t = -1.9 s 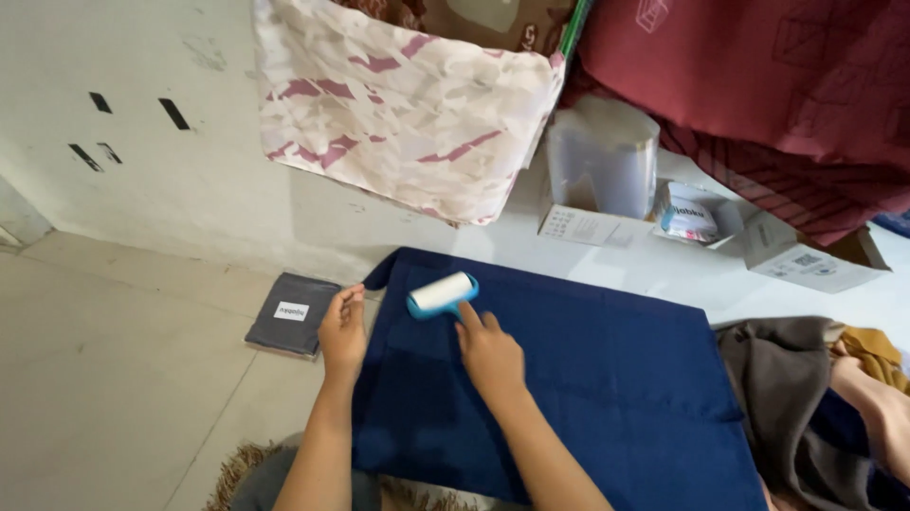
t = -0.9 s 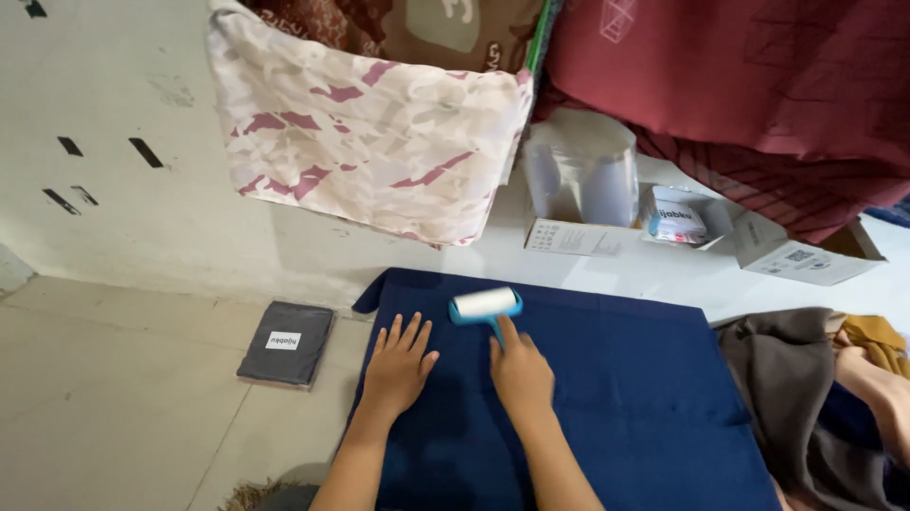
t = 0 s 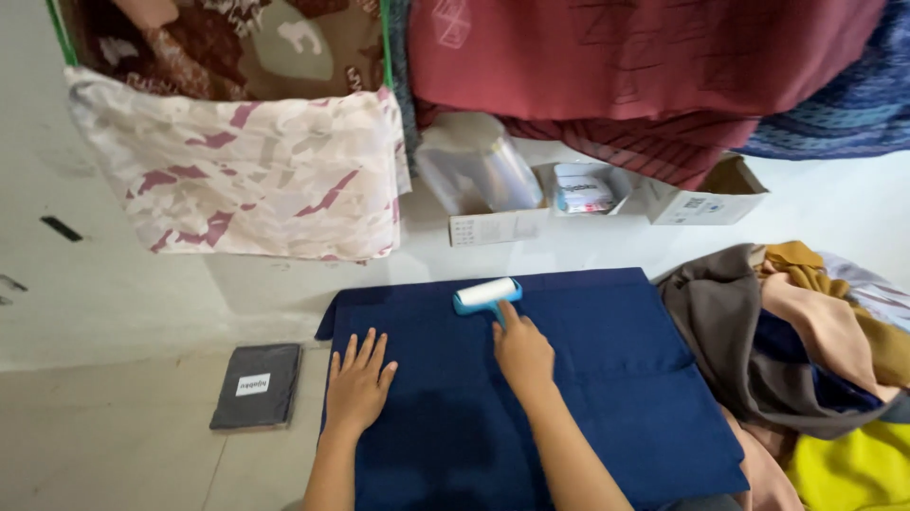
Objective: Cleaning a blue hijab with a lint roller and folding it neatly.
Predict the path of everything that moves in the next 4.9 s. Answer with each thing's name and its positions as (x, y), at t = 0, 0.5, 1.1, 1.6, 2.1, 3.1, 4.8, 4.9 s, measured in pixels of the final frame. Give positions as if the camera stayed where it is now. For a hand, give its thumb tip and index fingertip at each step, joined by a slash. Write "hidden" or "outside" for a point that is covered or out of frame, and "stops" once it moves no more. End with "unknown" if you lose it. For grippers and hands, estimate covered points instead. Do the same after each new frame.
blue-handled lint roller: (489, 298) (538, 387) (537, 323) (581, 314) (607, 372) (656, 363) (739, 196) (739, 196)
left hand: (394, 364)/(384, 334) (395, 364)/(384, 336) (392, 366)/(381, 338) (390, 367)/(379, 339) (387, 368)/(376, 339) (386, 366)/(374, 340) (389, 373)/(382, 342) (409, 386)/(404, 354)
right hand: (495, 328)/(501, 303) (553, 434)/(557, 400) (546, 362)/(553, 336) (589, 350)/(597, 325) (619, 422)/(626, 388) (670, 411)/(679, 378) (782, 252)/(791, 239) (703, 341)/(718, 327)

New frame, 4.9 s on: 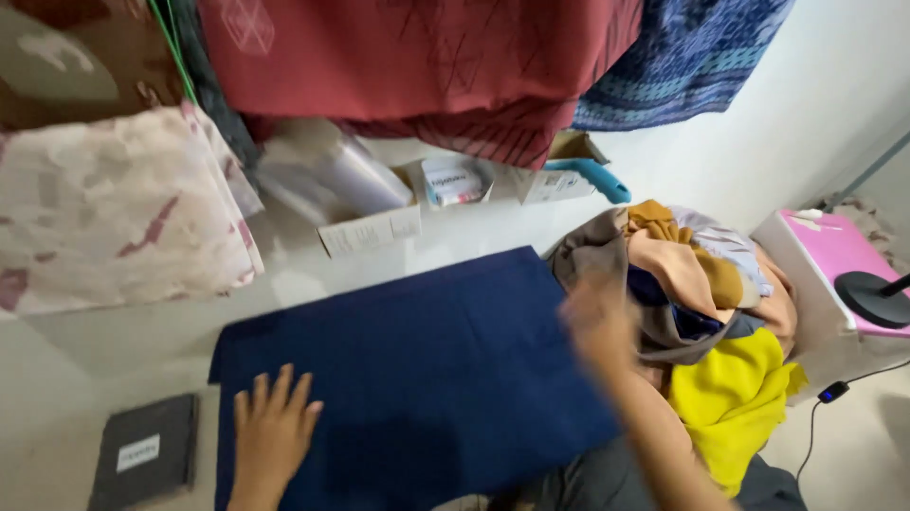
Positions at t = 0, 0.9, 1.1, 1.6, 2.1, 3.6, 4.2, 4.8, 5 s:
dark blue hijab: (412, 386) (412, 386) (432, 398) (434, 399) (407, 339) (412, 343) (411, 349) (427, 374) (424, 398)
left hand: (321, 407)/(310, 376) outside/(302, 502) outside (220, 477)/(217, 509) (240, 344)/(238, 361) (247, 343)/(235, 351) (241, 348)/(237, 350) (131, 425)/(128, 414) (208, 396)/(204, 389)
right hand: (578, 303)/(589, 287) (619, 442)/(594, 408) (627, 418)/(606, 393) (626, 351)/(623, 349) (541, 266)/(547, 271) (538, 267)/(540, 259) (541, 271)/(539, 268) (640, 284)/(637, 284) (577, 298)/(572, 290)

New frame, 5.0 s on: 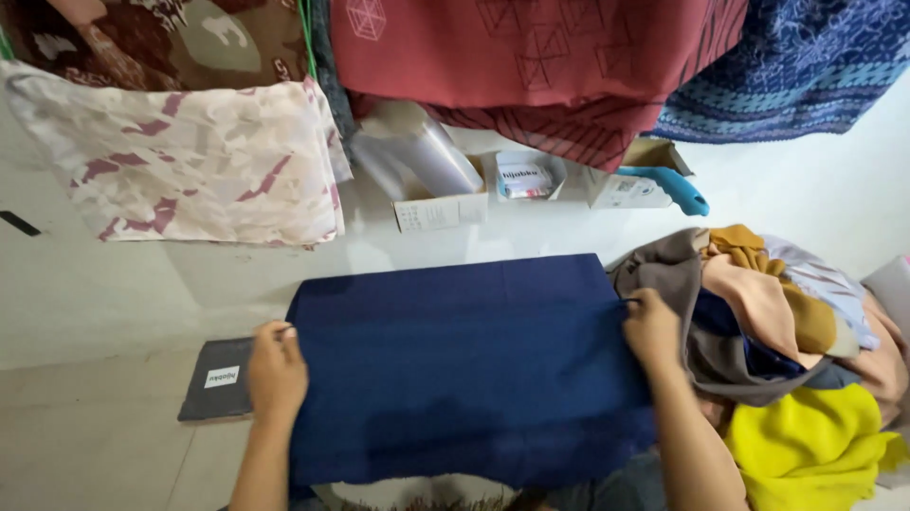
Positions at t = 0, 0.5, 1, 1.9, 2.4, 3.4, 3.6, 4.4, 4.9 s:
blue-handled lint roller: (664, 177) (664, 177) (664, 177) (652, 169) (440, 394) (487, 366) (386, 370) (570, 327) (428, 378)
left hand: (286, 332)/(284, 325) (380, 352)/(379, 328) (400, 371)/(386, 335) (352, 374)/(331, 341) (320, 356)/(322, 336) (368, 383)/(351, 352) (352, 380)/(349, 351) (357, 374)/(347, 347) (379, 368)/(372, 339)
right hand: (636, 309)/(633, 300) (559, 327)/(558, 309) (549, 350)/(552, 317) (664, 188)/(665, 159) (503, 414)/(483, 387) (535, 357)/(506, 348) (440, 357)/(407, 352) (610, 324)/(585, 310) (468, 382)/(447, 360)

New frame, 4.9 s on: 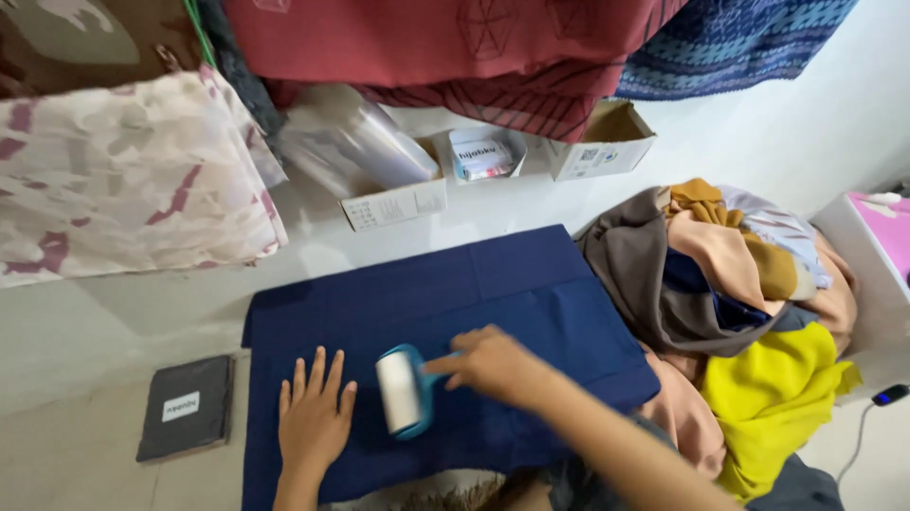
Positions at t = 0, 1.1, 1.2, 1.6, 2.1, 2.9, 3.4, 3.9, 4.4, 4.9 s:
blue-handled lint roller: (407, 389) (481, 389) (527, 371) (634, 342) (483, 334) (545, 366) (517, 314) (590, 382) (580, 318) (600, 350)
left hand: (353, 384)/(340, 353) (355, 386)/(339, 354) (355, 387)/(340, 355) (353, 389)/(338, 357) (352, 386)/(336, 354) (346, 388)/(331, 355) (343, 388)/(329, 360) (328, 391)/(308, 365) (328, 389)/(307, 366) (320, 385)/(293, 369)
right hand: (449, 386)/(424, 367) (521, 375)/(499, 367) (568, 362)/(544, 350) (672, 349)/(651, 324) (518, 318)/(496, 310) (590, 382)/(573, 350) (529, 354)/(535, 327) (604, 426)/(613, 396) (593, 358)/(602, 333) (615, 391)/(624, 364)

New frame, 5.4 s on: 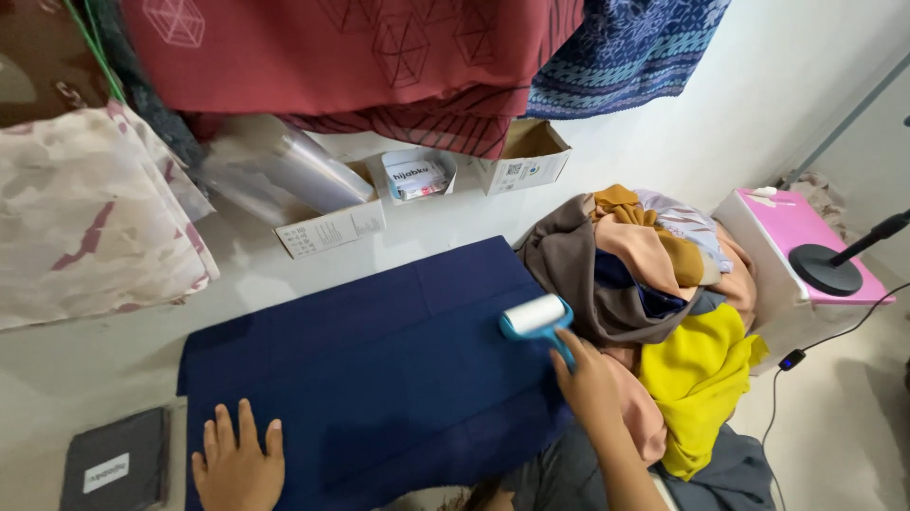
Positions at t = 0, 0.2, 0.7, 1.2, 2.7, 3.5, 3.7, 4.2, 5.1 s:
blue-handled lint roller: (537, 319) (568, 367) (553, 156) (550, 163) (549, 155) stops
dark blue hijab: (391, 380) (391, 380) (377, 388) (390, 389) (456, 369) (490, 352) (492, 354) (497, 349) (497, 349)
left hand: (275, 415)/(242, 406) (277, 419)/(243, 407) (238, 444)/(205, 444) (241, 443)/(221, 459) (455, 336)/(431, 284) (583, 327)/(559, 292) (580, 324)/(570, 291) (471, 365)/(449, 334) (495, 362)/(459, 324)
right hand: (554, 354)/(559, 328) (586, 411)/(594, 379) (589, 205)/(589, 184) (567, 162)/(567, 146) (449, 367)/(440, 333) (613, 315)/(565, 306) (597, 322)/(579, 314) (585, 346)/(599, 301) (520, 326)/(521, 294)

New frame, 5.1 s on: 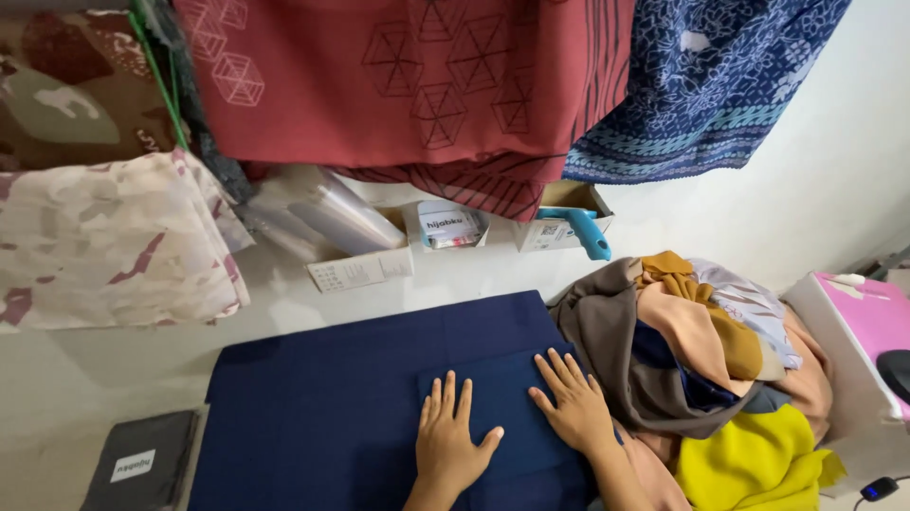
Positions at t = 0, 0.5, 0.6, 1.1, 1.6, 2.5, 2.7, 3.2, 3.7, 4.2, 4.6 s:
blue-handled lint roller: (577, 220) (577, 220) (577, 220) (577, 220) (577, 220) (577, 220) (568, 218) (499, 378) (388, 384) (450, 480) (394, 344)
dark blue hijab: (505, 414) (512, 420) (517, 412) (521, 421) (435, 369) (417, 427) (422, 426) (403, 429) stops
left hand: (499, 429)/(468, 381) (456, 388)/(439, 369) (459, 386)/(442, 369) (485, 361)/(472, 358) (379, 392)/(374, 396) (358, 495)/(362, 470) (365, 493)/(364, 479) (367, 495)/(371, 483) (365, 498)/(369, 498) (371, 501)/(372, 505) (368, 503)/(369, 508)
right hand: (533, 393)/(540, 358) (515, 434)/(523, 416) (473, 471)/(486, 480) (508, 475)/(454, 469) (465, 371)/(488, 344) (557, 295)/(564, 286) (563, 223)/(579, 207) (546, 454)/(545, 403) (403, 427)/(401, 391) outside/(473, 480) (401, 386)/(405, 353)

